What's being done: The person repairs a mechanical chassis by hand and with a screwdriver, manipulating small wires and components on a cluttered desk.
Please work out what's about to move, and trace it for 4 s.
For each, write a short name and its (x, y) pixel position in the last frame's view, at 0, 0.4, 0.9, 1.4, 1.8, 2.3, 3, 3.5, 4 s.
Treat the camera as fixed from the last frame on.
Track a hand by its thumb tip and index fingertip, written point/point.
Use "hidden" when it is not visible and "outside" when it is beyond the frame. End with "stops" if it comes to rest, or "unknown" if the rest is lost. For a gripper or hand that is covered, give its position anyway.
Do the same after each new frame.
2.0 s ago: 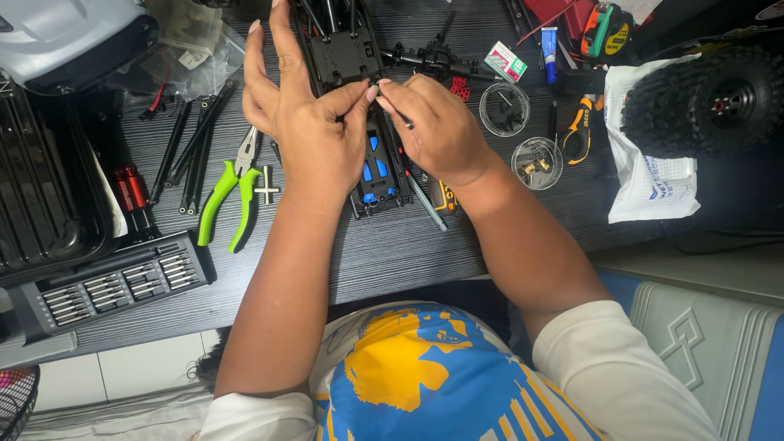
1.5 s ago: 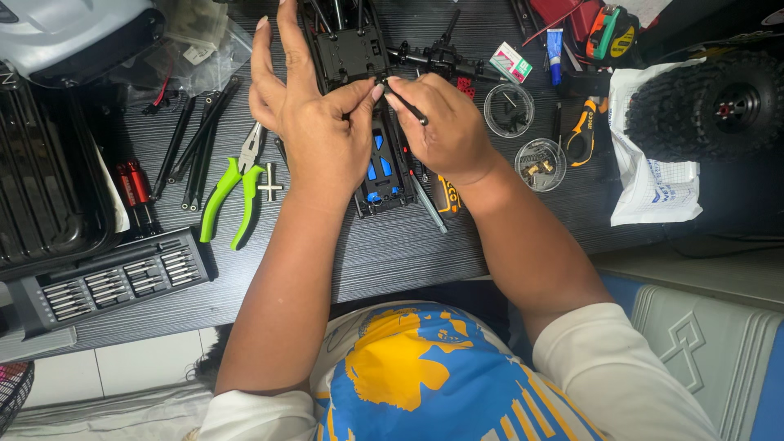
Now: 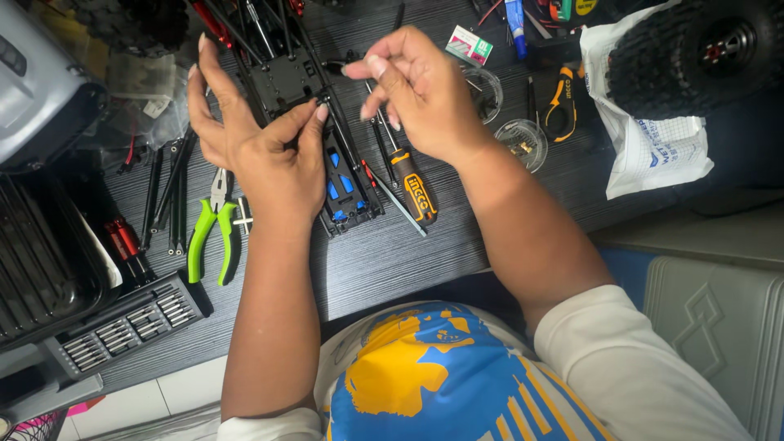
small thin screw: hidden (341, 83) (337, 85) (340, 87) (338, 84) (336, 81) (344, 97) (342, 101) (333, 101)
left hand: (324, 115)/(320, 111) (326, 114)/(318, 103) (327, 114)/(318, 106) (330, 113)/(321, 104) (326, 110)/(319, 102) (321, 115)/(315, 103) (335, 115)/(328, 105) (330, 123)/(321, 114) (335, 134)/(322, 140)
right hand: (377, 64)/(370, 61) (360, 78)/(352, 75) (355, 79)/(345, 82) (355, 80)/(346, 86) (354, 77)/(343, 80) (350, 76)/(339, 82) (358, 95)/(351, 91) (352, 101)/(356, 96) (342, 102)/(344, 96)

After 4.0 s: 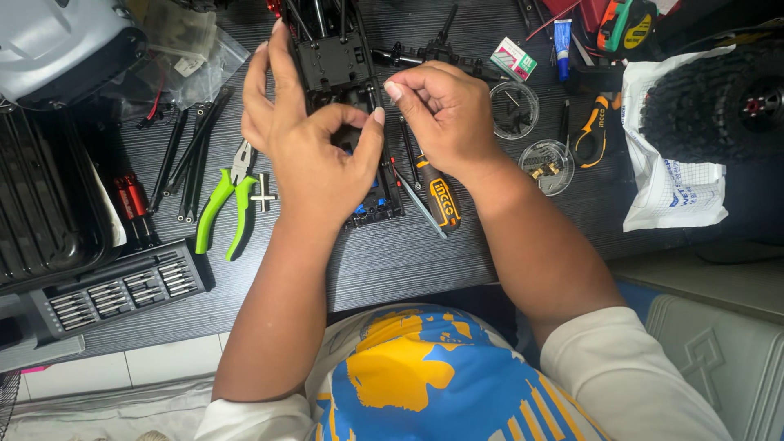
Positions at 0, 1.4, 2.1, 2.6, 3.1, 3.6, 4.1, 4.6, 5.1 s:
left hand: (379, 120)/(364, 124) (376, 129)/(363, 134) (374, 130)/(361, 139) (372, 126)/(358, 143) (369, 134)/(354, 140) (370, 133)/(355, 142) (371, 134)/(356, 139) (373, 128)/(354, 133) (377, 130)/(356, 128)

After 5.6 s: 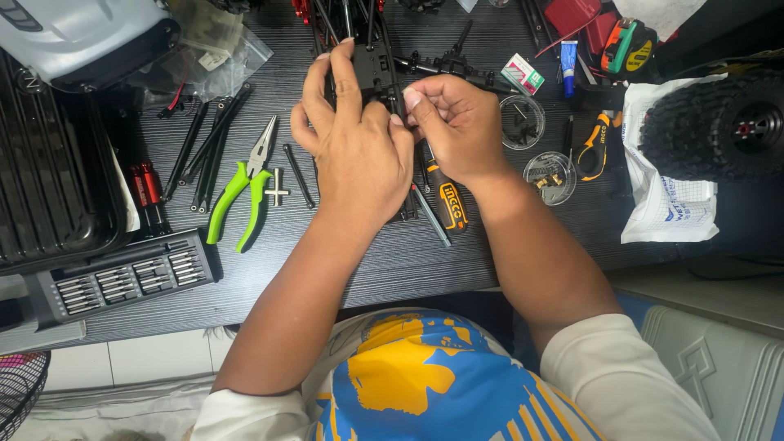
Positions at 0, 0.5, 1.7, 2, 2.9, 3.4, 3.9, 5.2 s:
black suspension link rod: (396, 118) (399, 120) (405, 130) (405, 133) (407, 131) (413, 128) (407, 133) (414, 118)
left hand: (397, 126)/(382, 134) (396, 122)/(382, 125) (401, 124)/(387, 136) (407, 121)/(392, 133) (407, 112)/(389, 120) (406, 125)/(387, 125) (407, 121)/(406, 118) (386, 112)/(378, 102)
right hand: (411, 96)/(405, 95) (412, 106)/(406, 81) (408, 173)/(416, 137) (409, 172)/(413, 152) (425, 147)/(415, 141) (435, 138)/(425, 131) (419, 162)/(415, 143) (406, 120)/(410, 107)

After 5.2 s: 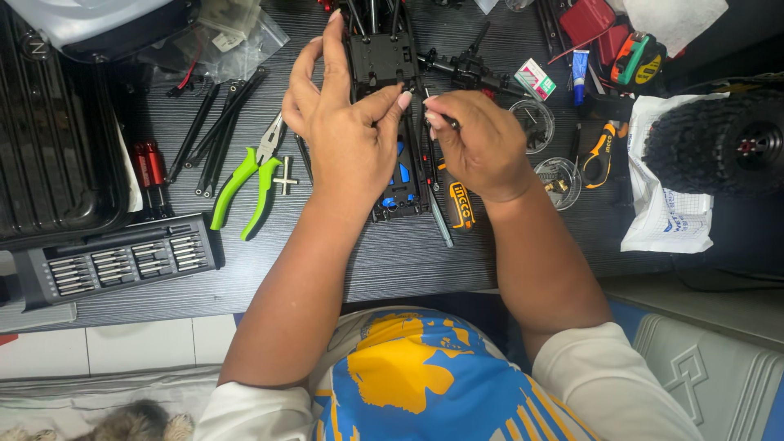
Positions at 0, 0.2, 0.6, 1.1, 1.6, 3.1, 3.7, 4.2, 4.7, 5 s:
black suspension link rod: (435, 111) (423, 115) (418, 119) (431, 116) (421, 126) (412, 131) (425, 122) (419, 127) (416, 132) (416, 132)
left hand: (406, 105)/(399, 94) (405, 102)/(400, 95) (407, 101)/(402, 93) (405, 102)/(400, 95) (403, 107)/(399, 96) (406, 103)/(402, 94) (406, 103)/(404, 96) (405, 105)/(401, 97) (412, 108)/(406, 115) (414, 111)/(407, 114)
right hand: (427, 113)/(432, 100) (423, 121)/(429, 107) (415, 128)/(422, 118) (426, 115)/(431, 107) (416, 130)/(424, 120) (410, 135)/(413, 121) (417, 122)/(425, 113) (413, 130)/(421, 118) (417, 138)/(419, 119) (423, 142)/(419, 120)

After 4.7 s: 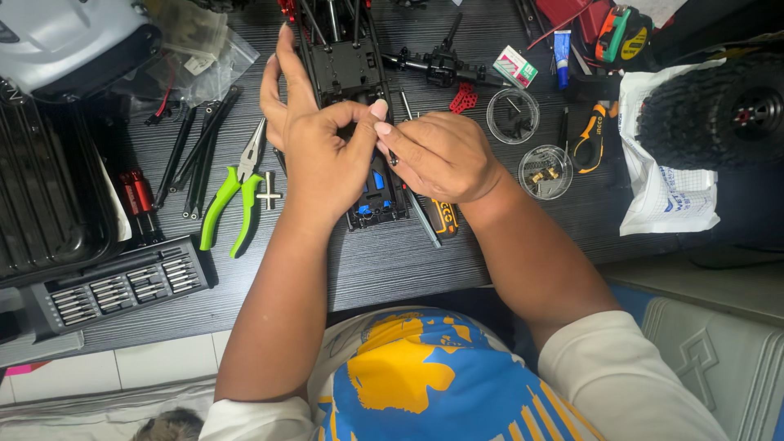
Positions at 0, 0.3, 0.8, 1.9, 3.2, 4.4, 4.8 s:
right hand: (386, 143)/(380, 126) (393, 146)/(383, 125) (412, 90)/(409, 76) (399, 92)/(396, 101) (400, 86)/(401, 107) (404, 92)/(402, 94) (404, 91)/(402, 93)

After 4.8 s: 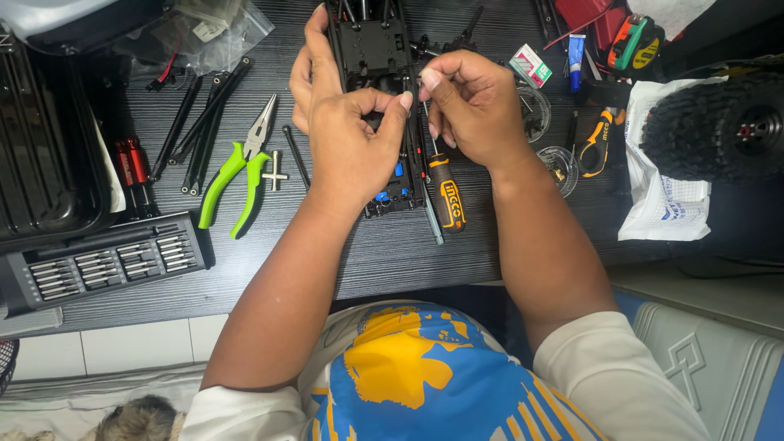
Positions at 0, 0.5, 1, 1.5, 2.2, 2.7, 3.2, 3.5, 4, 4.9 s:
left hand: (406, 106)/(396, 113) (408, 105)/(397, 120) (408, 103)/(399, 111) (412, 99)/(400, 112) (408, 108)/(398, 118) (405, 117)/(395, 120) (403, 112)/(401, 120) (405, 122)/(395, 124) (408, 113)/(398, 117) (402, 109)/(392, 118)
right hand: (430, 77)/(426, 79) (429, 68)/(427, 90) (438, 64)/(425, 79) (430, 69)/(429, 94) (428, 73)/(423, 88) (428, 73)/(423, 82) (431, 74)/(425, 87) (429, 73)/(423, 83) stops

